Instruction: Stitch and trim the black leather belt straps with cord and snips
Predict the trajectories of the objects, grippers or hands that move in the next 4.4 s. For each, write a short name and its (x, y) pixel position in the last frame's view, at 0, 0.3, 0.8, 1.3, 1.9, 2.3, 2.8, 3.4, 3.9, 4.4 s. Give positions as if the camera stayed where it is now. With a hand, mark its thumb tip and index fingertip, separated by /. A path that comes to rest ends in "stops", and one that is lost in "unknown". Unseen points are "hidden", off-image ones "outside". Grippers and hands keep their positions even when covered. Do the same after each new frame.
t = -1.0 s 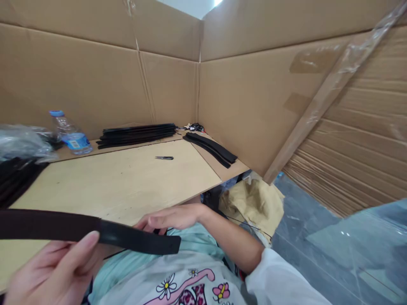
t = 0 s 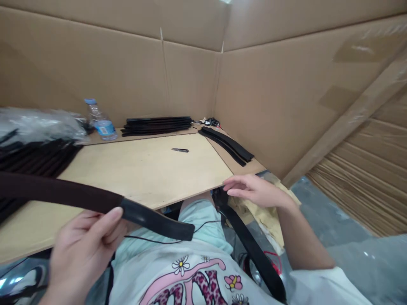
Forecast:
black curved strap with brown cord wrapping: hidden (93, 192) (107, 194) (109, 188) (111, 188) (114, 186) (109, 185) (115, 191) (117, 183) (112, 180)
right hand: (227, 196)/(221, 189) (137, 231)/(135, 215) (140, 206)/(146, 230) (138, 201)/(145, 228) (138, 202)/(145, 230) (138, 204)/(144, 227) (142, 203)/(131, 223) (130, 250)/(128, 207) (136, 215)/(132, 210) (140, 213)/(134, 205)

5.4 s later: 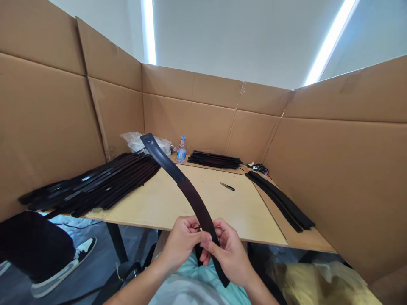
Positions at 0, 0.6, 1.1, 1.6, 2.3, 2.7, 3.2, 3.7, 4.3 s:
black curved strap with brown cord wrapping: (198, 203) (195, 200) (204, 202) (206, 202) (223, 215) (226, 221) (227, 217) (224, 216) (199, 193)
left hand: (217, 236)/(213, 234) (213, 230)/(202, 228) (215, 237)/(209, 234) (214, 231)/(209, 237) (226, 246)/(211, 250) (230, 255)/(214, 255) (229, 250)/(212, 251) (227, 245)/(212, 250) (208, 218)/(198, 226)
right hand: (202, 240)/(204, 232) (210, 233)/(210, 230) (202, 255)/(201, 229) (215, 226)/(212, 234) (227, 210)/(221, 210) (226, 209)/(222, 216) (220, 222)/(220, 215) (221, 222)/(215, 216) (206, 229)/(201, 230)

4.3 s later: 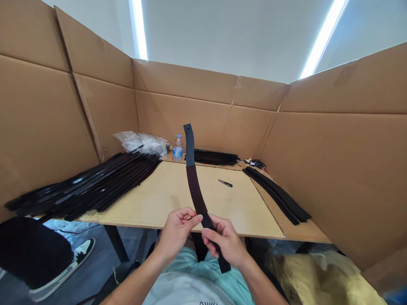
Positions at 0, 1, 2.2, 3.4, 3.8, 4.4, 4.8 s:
black curved strap with brown cord wrapping: (195, 191) (194, 193) (191, 196) (201, 179) (201, 171) stops
thin dark brown cord: hidden hidden hidden (211, 231) (213, 221) stops
left hand: (205, 215)/(195, 224) (205, 214)/(194, 225) (209, 227)/(200, 223) (209, 196)/(207, 196) (205, 179)/(206, 182) (205, 183)/(203, 188) (205, 183)/(204, 188)
right hand: (203, 227)/(198, 229) (211, 217)/(212, 228) (199, 236)/(202, 224) (202, 203)/(200, 193) (201, 182)/(201, 183) (205, 179)/(204, 189) (205, 180)/(204, 189)

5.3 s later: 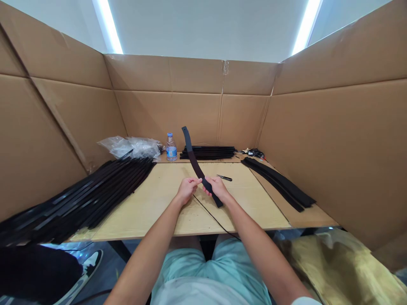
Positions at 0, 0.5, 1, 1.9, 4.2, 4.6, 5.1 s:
black curved strap with brown cord wrapping: (196, 167) (195, 166) (186, 166) (190, 169) (159, 132) (178, 146) (177, 152)
thin dark brown cord: (214, 219) (213, 216) (212, 216) (213, 218) (273, 202) (210, 217) (218, 197)
left hand: (200, 178)/(201, 183) (200, 178)/(198, 185) (204, 182)/(203, 180) (202, 179)/(200, 186) (178, 142)/(170, 147) (195, 155)/(187, 161) (190, 164)/(181, 171)

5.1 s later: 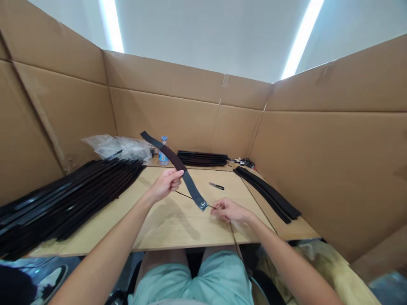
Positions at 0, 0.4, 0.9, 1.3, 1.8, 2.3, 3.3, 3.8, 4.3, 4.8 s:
black curved strap with brown cord wrapping: (174, 158) (174, 171) (171, 175) (171, 176) (173, 177) (173, 177) (175, 171) (176, 160) (182, 162) (193, 168)
thin dark brown cord: (212, 207) (219, 192) (221, 195) (220, 199) (219, 201) (220, 203) (207, 240) (218, 210) (238, 205) (248, 210)
black padded strip: hidden hidden hidden hidden (264, 197) (251, 201) (227, 196) (230, 199) (236, 197) (237, 190)
left hand: (186, 172)/(176, 178) (182, 180)/(173, 188) (180, 184)/(176, 193) (180, 186)/(176, 194) (182, 187)/(176, 196) (183, 188)/(179, 196) (185, 179)/(180, 188) (186, 170)/(180, 180) (194, 171)/(185, 182) (201, 176)/(203, 181)
right hand: (209, 214)/(213, 216) (249, 190)/(250, 193) (252, 193)/(254, 190) unknown

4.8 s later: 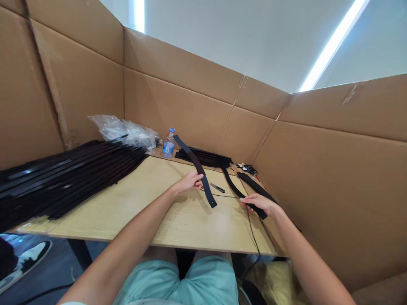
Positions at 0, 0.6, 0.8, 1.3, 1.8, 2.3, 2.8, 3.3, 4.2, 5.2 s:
black curved strap with brown cord wrapping: (198, 165) (196, 167) (194, 165) (191, 164) (198, 170) (204, 176) stops
thin dark brown cord: (249, 219) (213, 235) (211, 234) (205, 210) (223, 204) (226, 209) (247, 227) (250, 230) (247, 227) (212, 208)
black padded strip: (240, 196) (229, 201) (221, 206) (214, 211) (232, 203) (233, 204) (232, 196) stops
left hand: (205, 175)/(206, 180) (203, 177)/(205, 182) (201, 174)/(202, 180) (199, 171)/(197, 178) (205, 179)/(205, 186) (211, 187)/(206, 195) (212, 190)/(209, 196) (210, 193)/(210, 196) (212, 193)/(207, 198) (212, 198)/(212, 201)
right hand: (238, 201)/(244, 206) (224, 198)/(225, 202) (217, 201)/(214, 207) (212, 210)/(210, 212) (229, 204)/(231, 212) (231, 202)/(233, 201) (207, 189)/(204, 191) (209, 188)/(206, 190) (211, 189)/(210, 193) (210, 200)/(209, 193)

